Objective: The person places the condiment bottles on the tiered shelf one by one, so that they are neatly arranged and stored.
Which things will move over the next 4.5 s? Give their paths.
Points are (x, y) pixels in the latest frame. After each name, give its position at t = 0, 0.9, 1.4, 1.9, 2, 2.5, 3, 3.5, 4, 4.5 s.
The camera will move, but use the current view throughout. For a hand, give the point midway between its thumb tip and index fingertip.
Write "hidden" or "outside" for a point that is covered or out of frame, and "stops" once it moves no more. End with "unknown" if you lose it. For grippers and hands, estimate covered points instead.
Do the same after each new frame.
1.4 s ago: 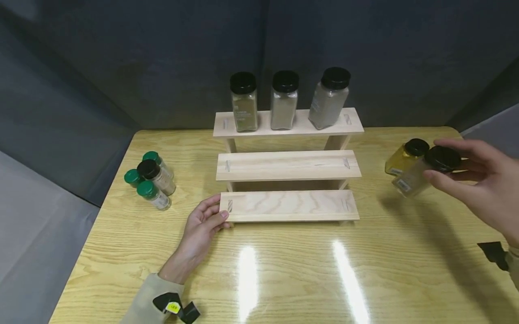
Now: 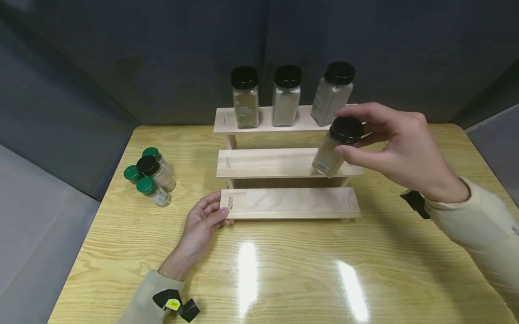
square black-lidded jar of beige spice: (336, 147) (299, 147) (291, 148) stops
right hand: (344, 136) (302, 134) (293, 136) (291, 137) (292, 138) (292, 139) (309, 137) (349, 132) (390, 126) (417, 127)

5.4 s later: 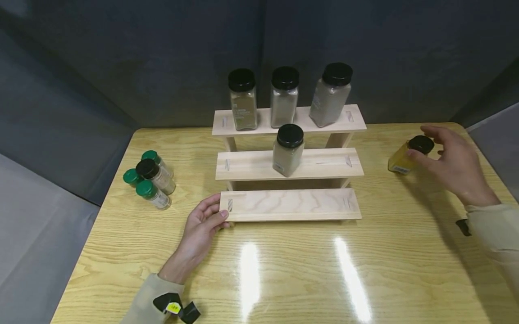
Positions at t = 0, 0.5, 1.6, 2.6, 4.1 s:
square black-lidded jar of yellow spice: (409, 155) (409, 154) (417, 152) (402, 147) (340, 146)
right hand: (418, 138) (418, 142) (427, 139) (417, 129) (349, 133)

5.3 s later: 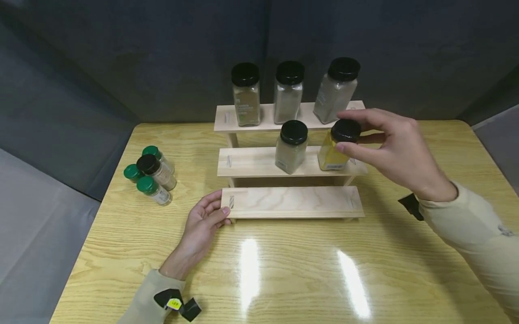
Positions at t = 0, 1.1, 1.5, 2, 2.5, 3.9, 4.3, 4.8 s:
left hand: (236, 199) (236, 199) (236, 199) (235, 199) (235, 199) (156, 181) (160, 183) (160, 183)
right hand: (343, 133) (383, 162) (366, 184) (357, 191) stops

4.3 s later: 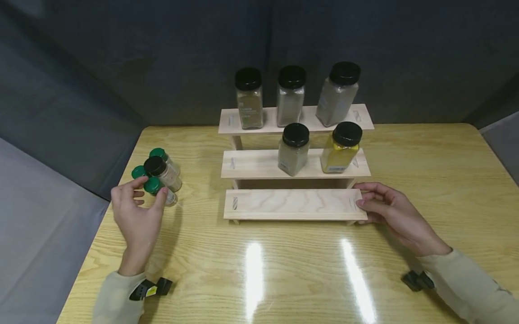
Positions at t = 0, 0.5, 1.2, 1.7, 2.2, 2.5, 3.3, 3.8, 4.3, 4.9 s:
small green-capped bottle of pale spice: (160, 191) (160, 191) (159, 192) (172, 178) (200, 161) (219, 153) (243, 147) stops
left hand: (166, 184) (166, 184) (166, 184) (177, 169) (206, 152) (225, 142) (253, 136) (256, 137) (256, 137) (228, 141)

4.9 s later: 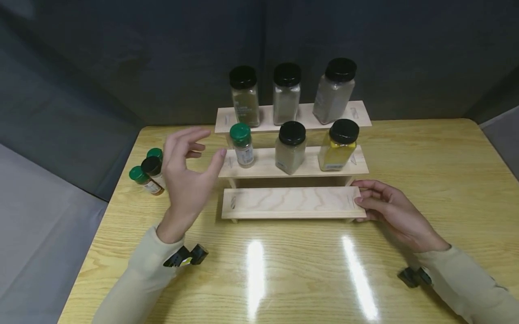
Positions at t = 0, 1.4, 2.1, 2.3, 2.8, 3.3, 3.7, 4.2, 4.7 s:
small green-capped bottle of red spice: (146, 180) (146, 180) (146, 180) (145, 181) (146, 180) (143, 184) (147, 192) (184, 196) (232, 197)
left hand: (225, 141) (138, 166) (150, 173) (152, 173) (152, 172) (146, 175) (149, 184) (189, 188) (239, 189)

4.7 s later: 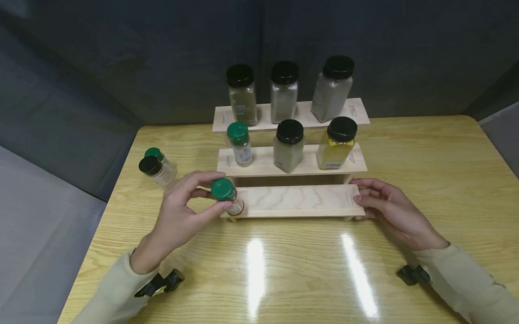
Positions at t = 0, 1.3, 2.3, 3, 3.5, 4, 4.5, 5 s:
small green-capped bottle of red spice: (229, 196) (331, 189) (337, 189) stops
left hand: (237, 189) (343, 184) (349, 183) (348, 184) (306, 188) (229, 177) (161, 161) (164, 161)

